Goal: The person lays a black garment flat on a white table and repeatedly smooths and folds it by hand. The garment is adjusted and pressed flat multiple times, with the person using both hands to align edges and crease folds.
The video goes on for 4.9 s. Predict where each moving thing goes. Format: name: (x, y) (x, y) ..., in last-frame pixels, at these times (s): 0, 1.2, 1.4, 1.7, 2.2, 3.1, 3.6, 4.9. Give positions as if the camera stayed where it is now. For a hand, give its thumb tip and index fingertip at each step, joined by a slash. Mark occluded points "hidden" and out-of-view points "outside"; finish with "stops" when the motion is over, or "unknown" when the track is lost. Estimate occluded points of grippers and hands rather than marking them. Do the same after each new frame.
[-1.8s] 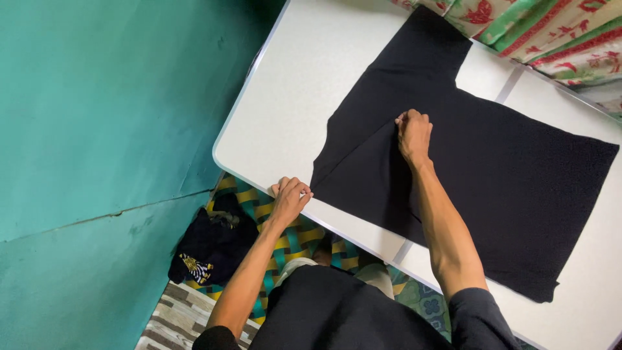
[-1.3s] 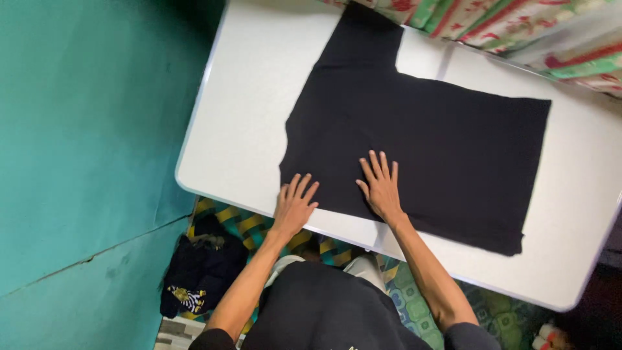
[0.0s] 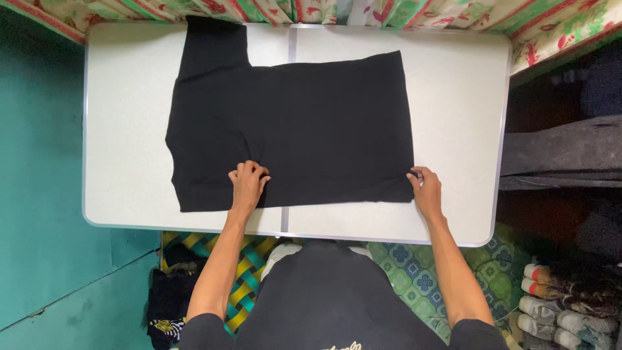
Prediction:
black T-shirt: (282, 128) (274, 132) (277, 132) (278, 132) (277, 132) (270, 132) (256, 127) (222, 124)
left hand: (269, 178)/(266, 174) (238, 195)/(232, 185) (277, 181)/(275, 173) (275, 182)/(271, 181) (302, 196)/(305, 188) (242, 211)/(233, 191) (199, 204)/(185, 186) (152, 182)/(147, 165)
right hand: (407, 176)/(411, 171) (412, 194)/(419, 184) (406, 180)/(412, 174) (410, 178)/(414, 177) (365, 185)/(367, 172) (337, 189)/(338, 167) (254, 201)/(243, 184) (174, 110)/(173, 106)

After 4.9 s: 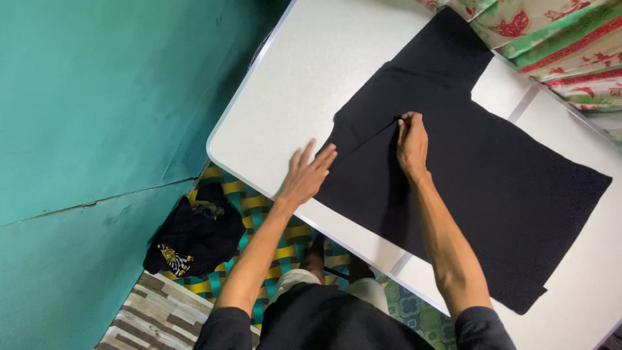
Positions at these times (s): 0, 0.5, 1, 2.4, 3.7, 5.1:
left hand: (326, 170)/(334, 152) (331, 175)/(325, 169) (321, 171)/(318, 159) (346, 188)/(347, 168) (330, 190)/(324, 166) (349, 197)/(349, 170)
right hand: (402, 122)/(404, 118) (402, 118)/(408, 116) (437, 146)/(440, 146) (406, 151)/(415, 146) (348, 183)/(348, 155) (367, 202)/(377, 178)

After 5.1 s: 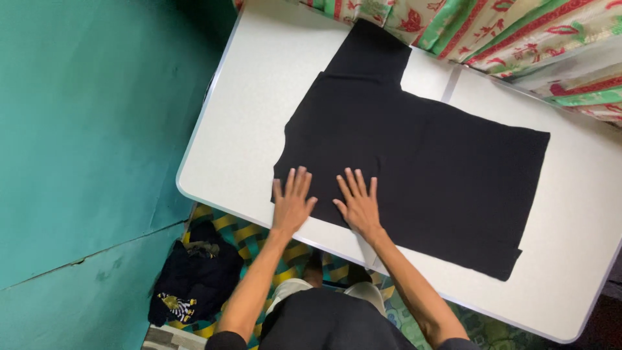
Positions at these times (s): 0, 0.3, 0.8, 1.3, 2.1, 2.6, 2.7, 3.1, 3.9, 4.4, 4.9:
black T-shirt: (403, 163) (404, 162) (404, 158) (410, 168) (412, 174) (406, 168) (408, 168) (399, 163) stops
left hand: (316, 199)/(309, 174) (323, 209)/(321, 185) (290, 198)/(281, 175) (288, 200)/(282, 179) (309, 206)/(293, 187) (297, 209)/(281, 182) (304, 207)/(280, 181) (301, 206)/(277, 181) (301, 206)/(276, 182) (300, 207)/(276, 183) (295, 200)/(294, 179)
right hand: (334, 201)/(338, 176) (336, 201)/(341, 176) (425, 214)/(446, 199) (491, 262)/(512, 254) (464, 238)/(486, 225) (294, 202)/(288, 182) (304, 188)/(300, 166) (300, 197)/(295, 171) (327, 157)/(341, 133) (331, 180)/(345, 156) (308, 196)/(312, 172)

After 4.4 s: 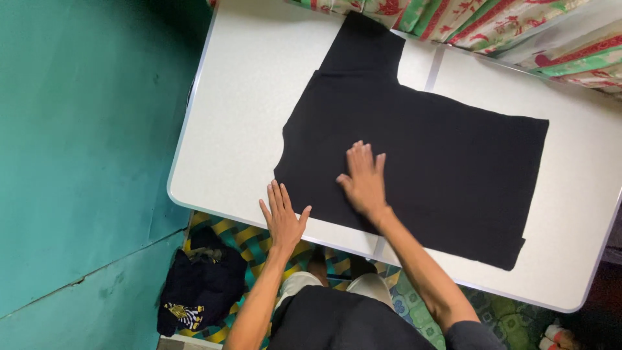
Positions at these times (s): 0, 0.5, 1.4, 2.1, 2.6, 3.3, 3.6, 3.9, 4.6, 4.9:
black T-shirt: (403, 154) (403, 156) (412, 162) (422, 170) (436, 175) (437, 178) (440, 178) (443, 177) (441, 179) (439, 179)
left hand: (310, 207)/(283, 185) (304, 201)/(301, 180) (349, 215)/(362, 199) (419, 240)/(427, 222) (449, 249)/(454, 227) (454, 257)/(452, 230) (454, 257)/(452, 229) (456, 258)/(454, 228) (456, 253)/(455, 227) (470, 258)/(478, 238)
right hand: (338, 177)/(349, 150) (316, 195)/(317, 171) (401, 222)/(418, 203) (422, 239)/(431, 220) (482, 257)/(498, 240) (522, 287)/(528, 288) (541, 287)/(539, 288) (538, 288)/(542, 289) (506, 265)/(531, 252) (475, 253)/(496, 237)

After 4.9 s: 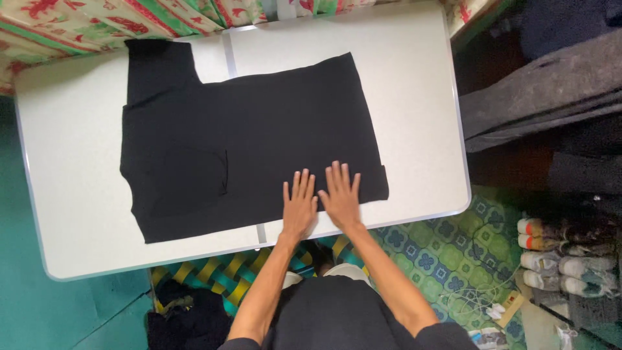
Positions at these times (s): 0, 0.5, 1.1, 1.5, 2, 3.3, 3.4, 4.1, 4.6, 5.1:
left hand: (316, 199)/(314, 177) (282, 202)/(275, 181) (285, 206)/(274, 185) (285, 206)/(275, 184) (310, 202)/(315, 180) (275, 201)/(260, 179) (273, 199)/(259, 178) (298, 202)/(287, 180) (346, 201)/(343, 177) (321, 197)/(313, 175)
right hand: (320, 191)/(327, 168) (388, 201)/(389, 190) (392, 190)/(390, 188) (392, 194)/(391, 194) (350, 186)/(353, 168) (356, 182)/(373, 161) (355, 182)/(372, 161) (347, 185)/(359, 161) stops

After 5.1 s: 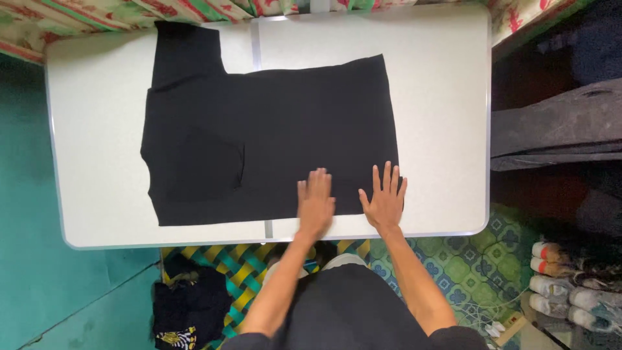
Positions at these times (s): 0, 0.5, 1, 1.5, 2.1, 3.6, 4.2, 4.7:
black T-shirt: (264, 136) (266, 133) (265, 138) (264, 139) (263, 140) (242, 138) (234, 134) (237, 133)
left hand: (333, 198)/(328, 175) (302, 207)/(289, 181) (318, 204)/(318, 182) (317, 204)/(312, 180) (335, 206)/(335, 181) (187, 211)/(176, 191) (160, 207)/(146, 187) (182, 201)/(164, 181)
right hand: (359, 191)/(375, 166) (362, 190)/(378, 166) (320, 200)/(319, 181) (331, 197)/(340, 174) (341, 196)/(350, 173) (253, 199)/(253, 174) (277, 203)/(278, 181) (270, 201)/(270, 182)

